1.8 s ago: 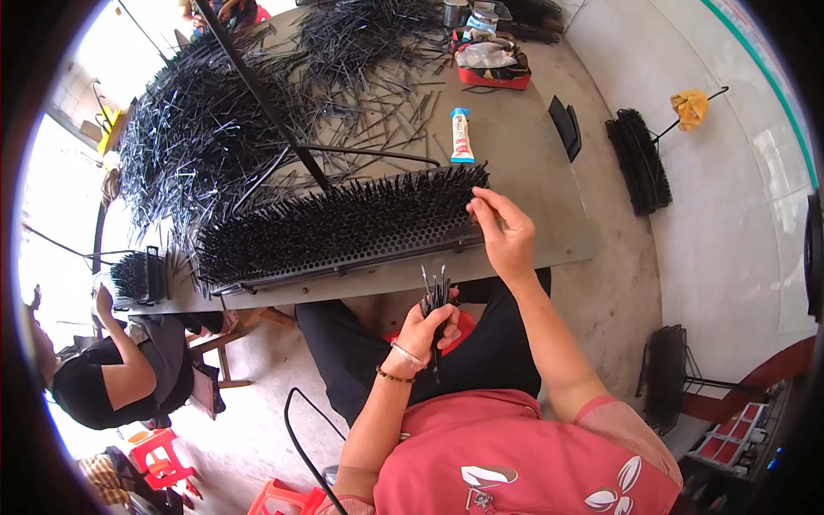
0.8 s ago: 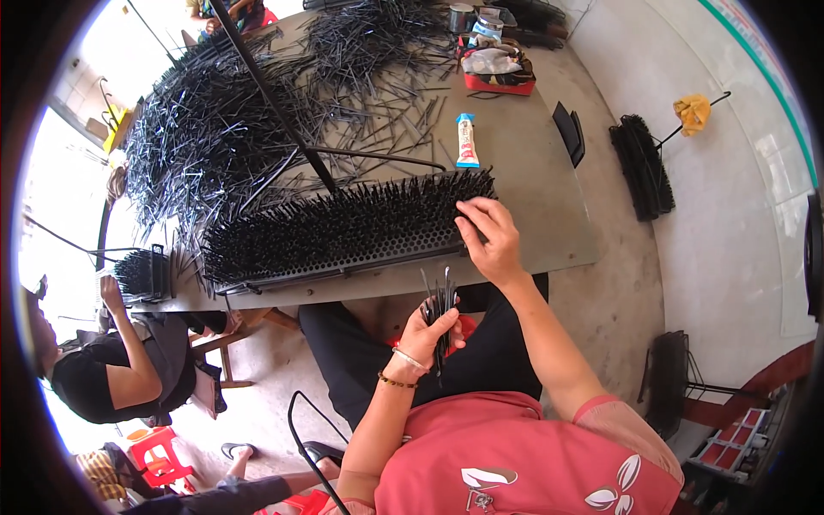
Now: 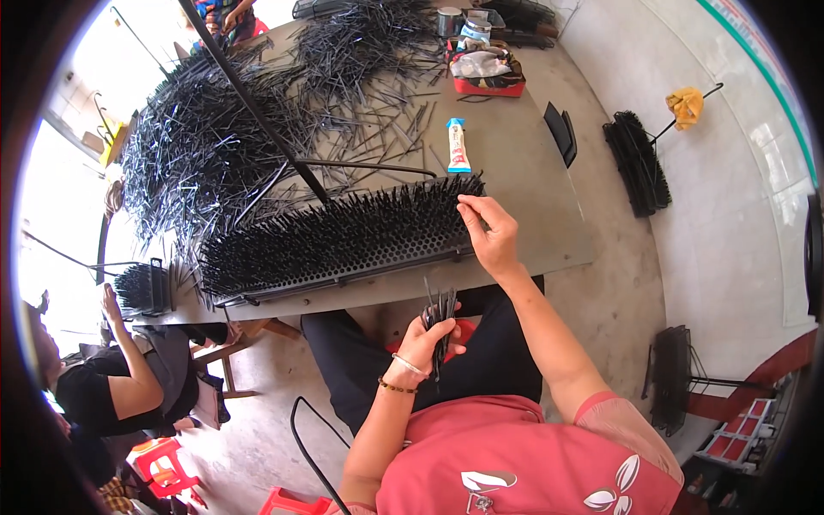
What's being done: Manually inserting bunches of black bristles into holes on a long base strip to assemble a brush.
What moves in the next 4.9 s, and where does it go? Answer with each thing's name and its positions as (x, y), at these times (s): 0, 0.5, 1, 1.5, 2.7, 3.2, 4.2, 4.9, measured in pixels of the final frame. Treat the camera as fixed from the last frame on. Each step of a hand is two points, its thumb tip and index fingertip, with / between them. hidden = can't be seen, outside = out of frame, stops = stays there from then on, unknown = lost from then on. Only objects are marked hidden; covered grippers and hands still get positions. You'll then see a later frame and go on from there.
bundle of black bristles: (438, 324) (435, 321) (434, 322) (433, 317) (418, 309) (425, 315) stops
left hand: (453, 320)/(460, 308) (447, 317)/(452, 312) (448, 316)/(455, 305) (443, 310)/(448, 306) (428, 301)/(432, 287) (435, 307)/(443, 294) (445, 309)/(451, 297) (442, 308)/(448, 298)
right hand: (465, 207)/(466, 197) (464, 213)/(463, 202) (451, 226)/(450, 212) (446, 284)/(445, 283) (483, 207)/(483, 200) (470, 216)/(473, 209) (465, 222)/(465, 210) (465, 223)/(464, 212)

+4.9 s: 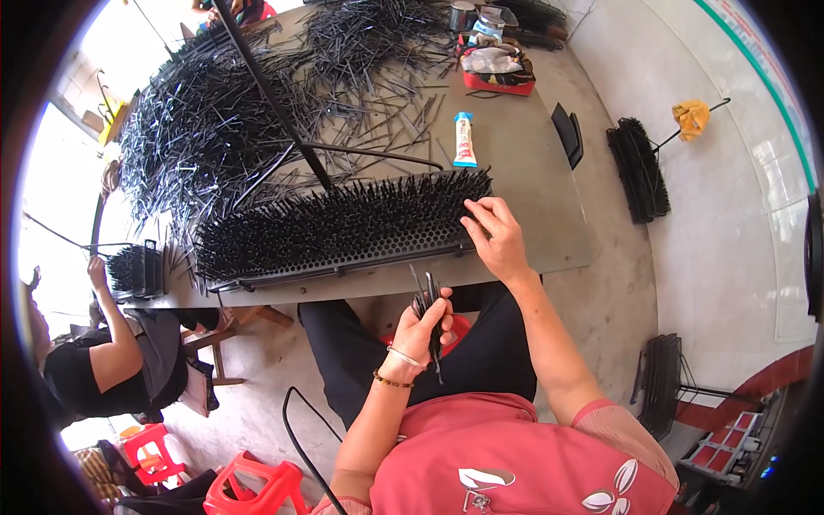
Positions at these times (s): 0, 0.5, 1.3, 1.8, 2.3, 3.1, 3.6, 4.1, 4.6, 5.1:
bundle of black bristles: (429, 313) (425, 292) (394, 316) (395, 307) (399, 304) (402, 321) (405, 321) stops
left hand: (444, 303)/(450, 293) (444, 291)/(433, 270) (404, 312)/(411, 308) (401, 303)/(406, 296) (411, 306)/(408, 300) (409, 314)/(420, 308) (411, 313)/(420, 308) (412, 317)/(420, 310) stops
right hand: (471, 218)/(471, 206) (449, 283)/(426, 273) (399, 292)/(400, 295) (394, 287)/(398, 289) (393, 277)/(394, 278) (393, 218)/(395, 211) (375, 225)/(376, 218) (367, 233)/(366, 223) (365, 235)/(358, 219) (366, 232)/(360, 217)

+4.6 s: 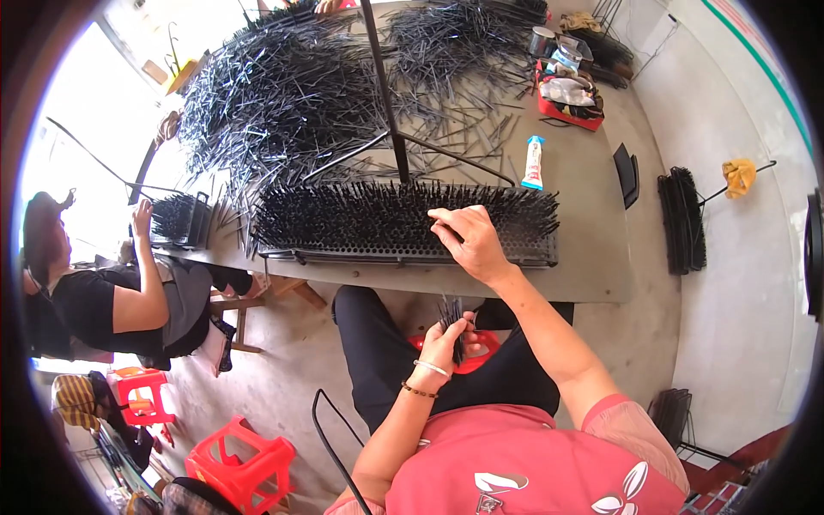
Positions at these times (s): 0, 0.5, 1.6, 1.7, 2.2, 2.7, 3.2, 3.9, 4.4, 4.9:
left hand: (462, 320)/(470, 316) (464, 320)/(473, 316) (459, 317)/(465, 311) (460, 317)/(465, 311) (460, 318)/(463, 311) (456, 313)/(455, 305) (458, 313)/(463, 306) (464, 317)/(471, 309) stops
right hand: (436, 231)/(433, 215) (437, 229)/(436, 213) (437, 239)/(432, 219) (438, 234)/(434, 214) (439, 237)/(435, 218) (453, 290)/(455, 285) (476, 236)/(473, 229) (464, 222)/(466, 215) (459, 228)/(460, 219) (455, 238)/(451, 223)

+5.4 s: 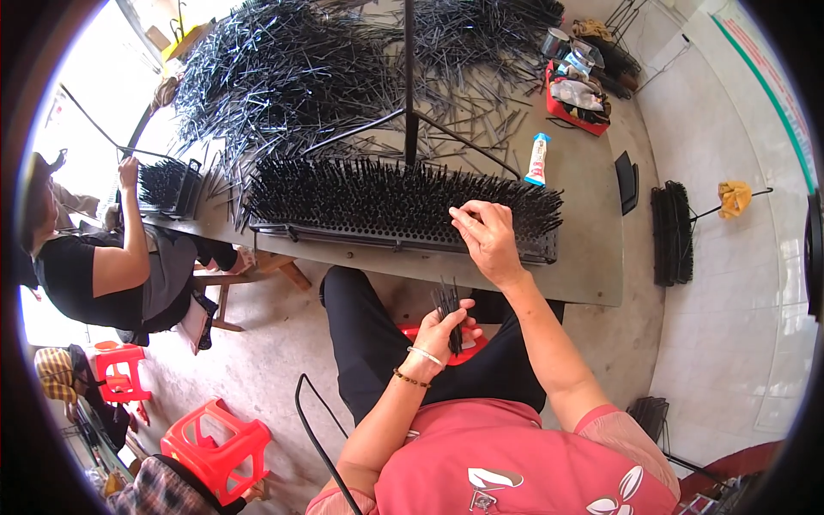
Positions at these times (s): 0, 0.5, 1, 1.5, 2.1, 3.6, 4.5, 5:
left hand: (462, 310)/(469, 303) (463, 310)/(472, 305) (455, 304)/(468, 297) (457, 308)/(468, 301) (459, 308)/(467, 299) (446, 298)/(457, 295) (458, 306)/(468, 302) (459, 308)/(469, 303)
right hand: (458, 227)/(455, 213) (460, 222)/(458, 212) (460, 260)/(462, 253) (475, 226)/(475, 212) (452, 219)/(455, 209) (482, 235)/(478, 233) (477, 217)/(480, 210) (475, 219)/(479, 207)

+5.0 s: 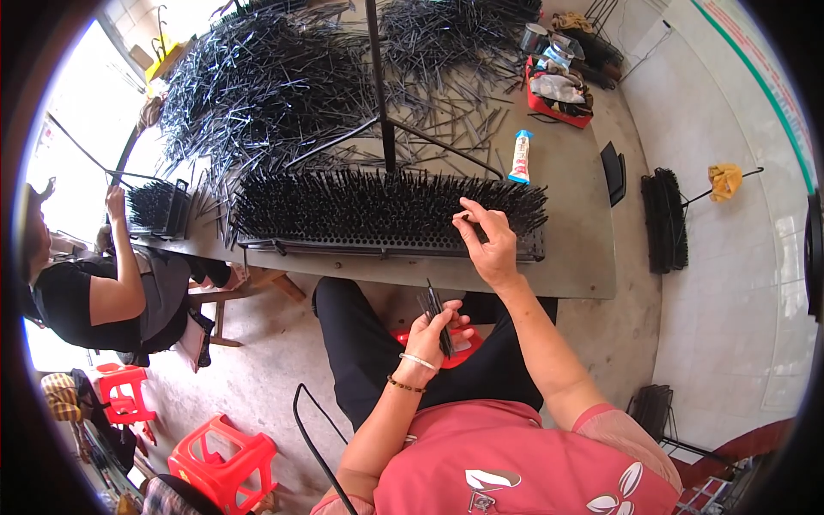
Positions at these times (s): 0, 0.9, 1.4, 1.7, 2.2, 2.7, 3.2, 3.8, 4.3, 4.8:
right hand: (458, 222)/(462, 209) (455, 232)/(454, 220) (446, 297)/(446, 301) (449, 284)/(449, 287) (451, 215)/(454, 200) (446, 222)/(449, 213) (445, 246)/(450, 228) (457, 213)/(460, 196) (440, 227)/(443, 215) (444, 293)/(446, 287)

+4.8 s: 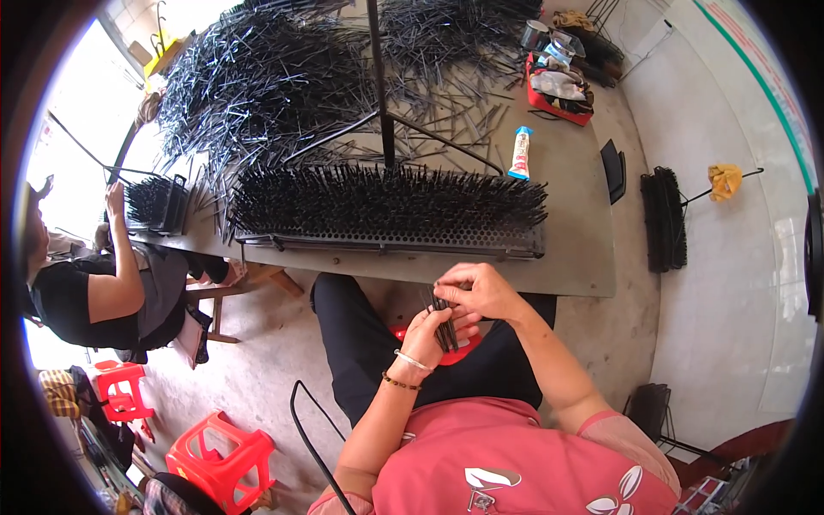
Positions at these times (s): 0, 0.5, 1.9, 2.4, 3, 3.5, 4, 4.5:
right hand: (443, 289)/(445, 283) (472, 242)/(468, 242) (459, 221)/(461, 209) (455, 227)/(455, 212) (441, 302)/(439, 300) (461, 299)/(454, 301) (492, 212)/(490, 206) (485, 210)/(487, 204)

